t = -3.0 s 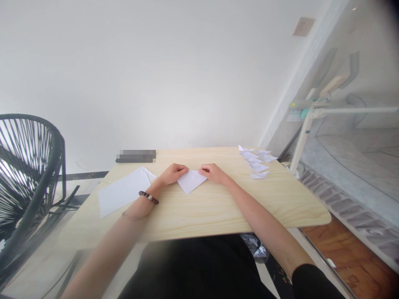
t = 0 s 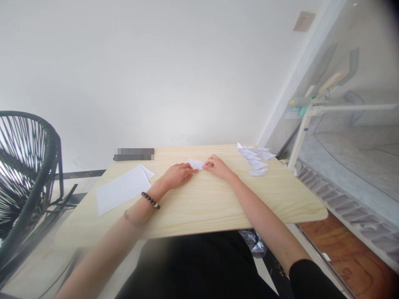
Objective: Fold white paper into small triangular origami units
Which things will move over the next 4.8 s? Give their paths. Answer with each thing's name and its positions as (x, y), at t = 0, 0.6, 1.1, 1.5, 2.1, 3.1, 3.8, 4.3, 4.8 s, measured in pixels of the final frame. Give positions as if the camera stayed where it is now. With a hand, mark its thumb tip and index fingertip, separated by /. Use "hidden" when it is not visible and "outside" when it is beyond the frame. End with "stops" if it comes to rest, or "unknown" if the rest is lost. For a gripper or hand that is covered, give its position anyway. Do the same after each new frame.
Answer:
right hand: (204, 167)/(205, 167) (204, 168)/(206, 169) (204, 167)/(206, 170) (201, 171)/(204, 165) (209, 170)/(205, 163) (199, 173)/(204, 165) (199, 173)/(204, 165) (200, 173)/(204, 165) (211, 169)/(205, 163)

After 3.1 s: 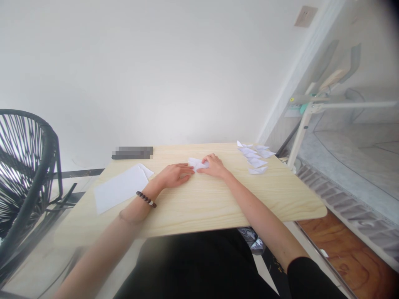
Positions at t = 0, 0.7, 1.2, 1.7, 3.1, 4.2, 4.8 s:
white origami paper: (197, 164) (197, 163) (197, 164) (198, 164) (193, 168) (192, 169) (192, 172)
left hand: (189, 177)/(195, 173) (191, 177)/(197, 174) (192, 176)/(197, 174) (192, 177)/(196, 174) (187, 171)/(187, 160) (188, 171)/(190, 167) (188, 172)/(189, 170)
right hand: (198, 171)/(203, 164) (198, 171)/(203, 163) (199, 171)/(203, 163) (210, 168)/(204, 161) (196, 171)/(196, 162) (197, 171)/(196, 166) (196, 170)/(197, 171)

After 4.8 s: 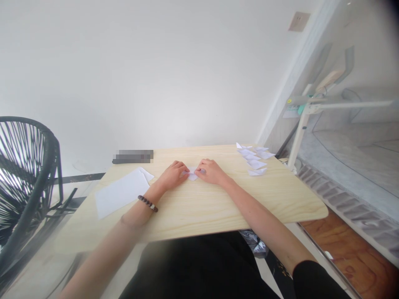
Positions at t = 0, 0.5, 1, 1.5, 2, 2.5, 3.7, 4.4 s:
white origami paper: (193, 174) (193, 175) (194, 172) (193, 172) (193, 172) (191, 169) (192, 168) (192, 166)
left hand: (188, 175)/(190, 173) (189, 174)/(190, 175) (185, 173)/(184, 176) (187, 173)/(188, 167) (188, 170)/(186, 168) (190, 171)/(184, 166) (190, 171)/(186, 164) (190, 168)/(184, 160)
right hand: (197, 172)/(197, 173) (199, 172)/(195, 173) (203, 170)/(204, 174) (200, 174)/(202, 171) (199, 170)/(199, 168) (196, 170)/(196, 165) (195, 170)/(196, 167) (197, 167)/(198, 163)

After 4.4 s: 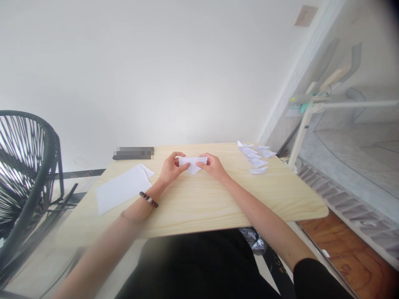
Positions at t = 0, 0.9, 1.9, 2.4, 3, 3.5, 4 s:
left hand: (190, 165)/(185, 157) (190, 168)/(187, 152) (190, 166)/(188, 158) (192, 169)/(190, 160) (189, 166)/(190, 164) (190, 169)/(188, 170) (189, 169)/(188, 169)

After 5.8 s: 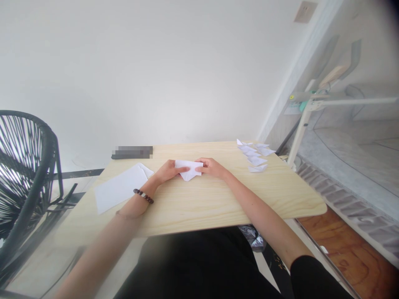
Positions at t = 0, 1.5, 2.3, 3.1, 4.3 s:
white origami paper: (190, 169) (194, 161) (194, 160) (191, 160) (192, 165)
left hand: (189, 170)/(188, 170) (187, 164)/(186, 166) (186, 162)/(184, 165) (183, 163)/(182, 160) (186, 169)/(189, 165)
right hand: (197, 170)/(194, 166) (202, 157)/(204, 162) (204, 155)/(206, 162) (200, 161)/(200, 159) (196, 170)/(195, 164)

